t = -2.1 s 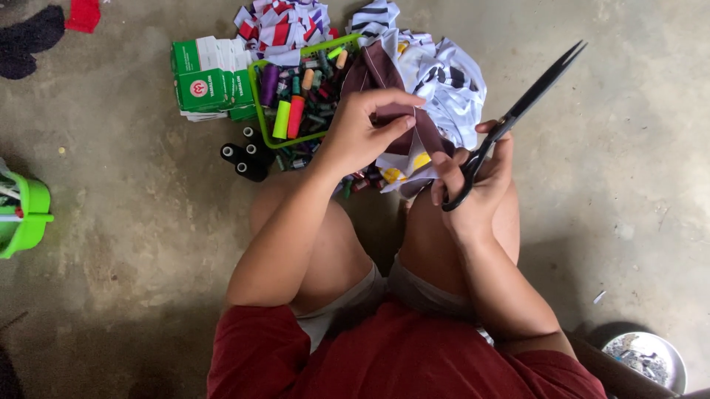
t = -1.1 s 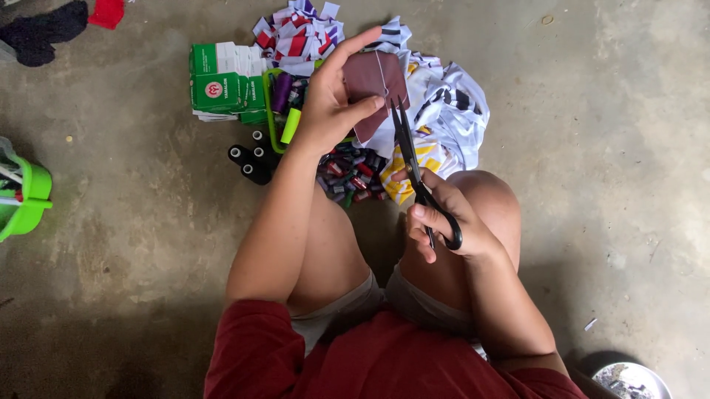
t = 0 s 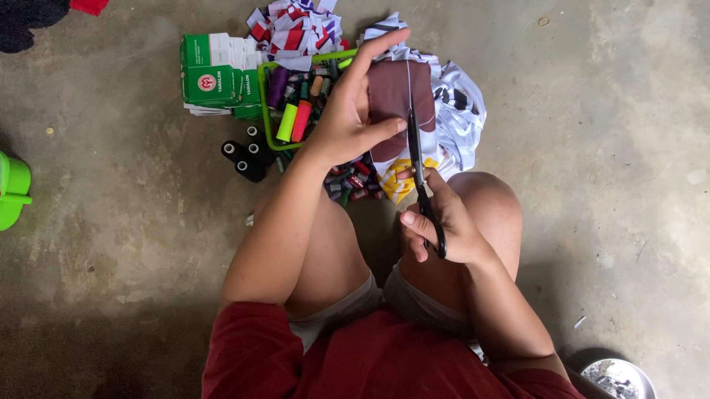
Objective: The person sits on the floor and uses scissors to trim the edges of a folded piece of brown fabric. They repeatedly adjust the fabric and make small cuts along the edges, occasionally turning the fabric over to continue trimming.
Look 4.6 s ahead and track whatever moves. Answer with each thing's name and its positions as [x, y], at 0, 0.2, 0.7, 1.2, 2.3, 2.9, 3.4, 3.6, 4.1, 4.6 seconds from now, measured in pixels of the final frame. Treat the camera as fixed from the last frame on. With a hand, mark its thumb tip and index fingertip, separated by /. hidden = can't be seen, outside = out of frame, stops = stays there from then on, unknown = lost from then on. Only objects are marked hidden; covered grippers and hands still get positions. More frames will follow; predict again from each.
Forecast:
black scissors: [419, 177] [421, 176] [426, 173] [426, 173] [426, 173] [428, 173] [428, 173] [433, 174] [522, 147] [520, 151]
brown and white fabric: [399, 100] [407, 105] [415, 110] [414, 111] [412, 111] [414, 113] [414, 112] [399, 101] [444, 170] [441, 151]
left hand: [409, 119]/[403, 33] [415, 124]/[412, 37] [420, 128]/[416, 39] [422, 129]/[419, 50] [418, 132]/[422, 52] [419, 134]/[423, 52] [418, 134]/[421, 50] [408, 117]/[382, 20] [444, 185]/[477, 126] [432, 141]/[462, 88]
right hand: [403, 214]/[399, 182] [404, 211]/[401, 179] [403, 208]/[407, 181] [404, 208]/[407, 184] [406, 207]/[407, 183] [409, 207]/[408, 180] [410, 209]/[406, 183] [411, 227]/[413, 190] [455, 167]/[501, 140] [451, 176]/[493, 149]

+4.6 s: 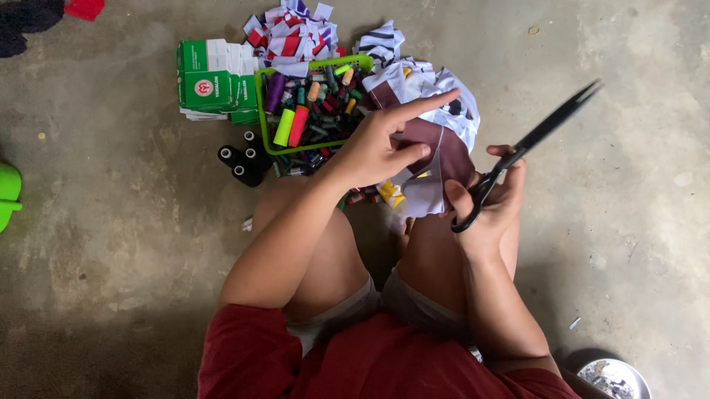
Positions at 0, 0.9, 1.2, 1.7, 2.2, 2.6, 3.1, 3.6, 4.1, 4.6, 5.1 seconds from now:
black scissors: [514, 155] [519, 156] [515, 152] [526, 101] [520, 76] [526, 66] [523, 72] [501, 74] [508, 76] [475, 83] [423, 138]
brown and white fabric: [437, 155] [430, 182] [425, 177] [440, 143] [422, 130] [425, 126] [440, 126] [415, 109] [426, 119] [393, 99] [370, 69]
left hand: [428, 145]/[457, 94] [430, 183]/[446, 176] [383, 90]/[415, 113] [472, 192]/[447, 195] [439, 238]/[442, 210] [443, 213]/[456, 196] [429, 106]/[402, 163] [385, 68]/[393, 66] [408, 94]/[410, 98] [373, 65]/[377, 57] [374, 73]/[364, 37]
right hand: [447, 180]/[487, 153] [454, 184]/[496, 154] [464, 176]/[493, 151] [481, 125]/[503, 104] [459, 104]/[496, 73] [473, 89]/[498, 72] [469, 98]/[500, 64] [441, 116]/[475, 82] [444, 114]/[479, 81] [429, 117]/[454, 89] [410, 193]/[398, 145]

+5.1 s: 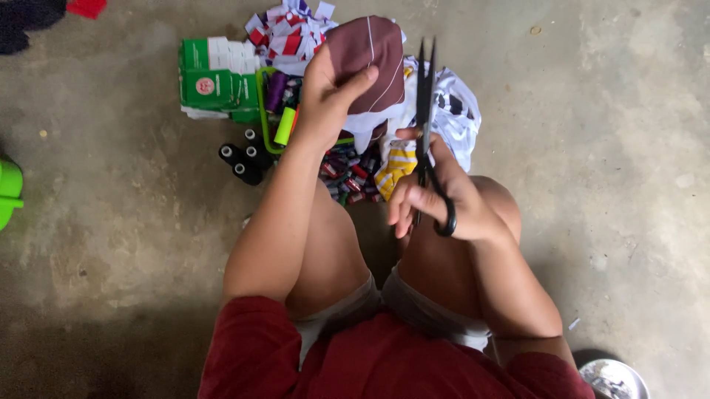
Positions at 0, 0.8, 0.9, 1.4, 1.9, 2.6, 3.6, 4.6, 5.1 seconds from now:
black scissors: [424, 135] [394, 167] [400, 169] [414, 170] [416, 176] [413, 172] [411, 182] [412, 190] [411, 191]
brown and white fabric: [372, 67] [369, 75] [369, 90] [369, 75] [370, 81] [372, 90] [401, 112] [404, 118] [403, 118]
left hand: [375, 70]/[365, 35] [377, 74]/[322, 7] [378, 73]/outside [381, 96]/[376, 21] [376, 106]/[375, 24] [380, 115]/[385, 29] [408, 154]/[422, 57] [408, 166]/[420, 60] [407, 170]/[423, 63]
right hand: [410, 190]/[398, 143] [406, 220]/[378, 153] [407, 223]/[386, 151] [427, 222]/[400, 160] [439, 224]/[395, 171] [430, 225]/[394, 167] [399, 251]/[389, 183] [396, 248]/[390, 196] [390, 241]/[388, 197]

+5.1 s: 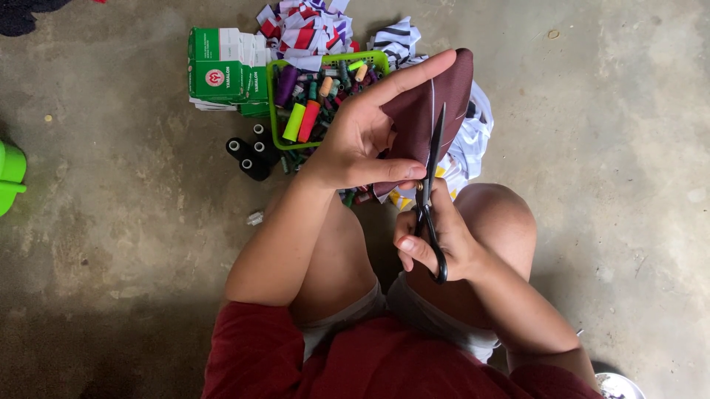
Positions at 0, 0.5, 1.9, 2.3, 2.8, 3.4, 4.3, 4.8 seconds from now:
left hand: [426, 171]/[448, 61] [425, 172]/[446, 59] [426, 174]/[451, 56] [425, 174]/[446, 56] [422, 174]/[439, 50] stops

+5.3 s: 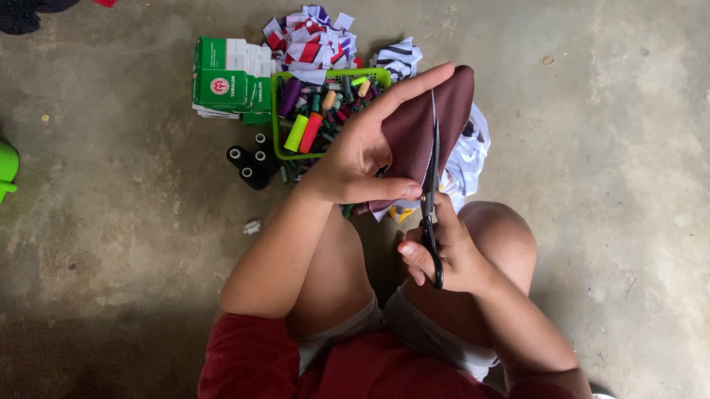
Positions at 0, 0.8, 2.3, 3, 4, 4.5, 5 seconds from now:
black scissors: [429, 204] [441, 214] [508, 138] [475, 162] [512, 123] [464, 154] [434, 178]
brown and white fabric: [423, 131] [403, 114] [421, 179] [405, 197] [424, 145] [411, 121] [399, 110]
left hand: [424, 190]/[445, 71] [400, 155]/[411, 39] [415, 147]/[431, 146] [396, 156]/[409, 150] [428, 111]/[446, 90] [415, 94]/[421, 64] [407, 90]/[393, 30]
right hand: [405, 246]/[407, 202] [434, 272]/[426, 213] [455, 174]/[492, 136] [441, 184]/[460, 146] [455, 166]/[497, 120] [493, 207]/[443, 147] [469, 233]/[415, 170]

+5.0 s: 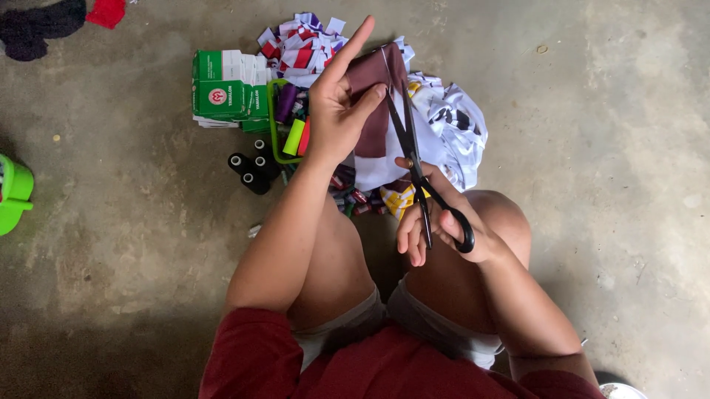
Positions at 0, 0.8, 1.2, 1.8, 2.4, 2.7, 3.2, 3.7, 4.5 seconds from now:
brown and white fabric: [379, 105] [383, 102] [392, 102] [398, 107] [395, 115] [388, 116] [385, 126] [386, 112] [386, 113]
left hand: [385, 85]/[365, 28] [386, 106]/[393, 51] [403, 108]/[376, 34] [413, 126]/[389, 43] [400, 108]/[402, 66] [401, 117]/[396, 58] [389, 95]/[401, 75] [400, 109]/[387, 47] [405, 119]/[352, 24]
right hand: [448, 220]/[399, 163] [443, 210]/[403, 162] [444, 222]/[407, 158] [455, 231]/[413, 157] [445, 232]/[408, 164] [445, 235]/[407, 166] [441, 233]/[408, 164] [433, 234]/[405, 167] [438, 229]/[408, 163]

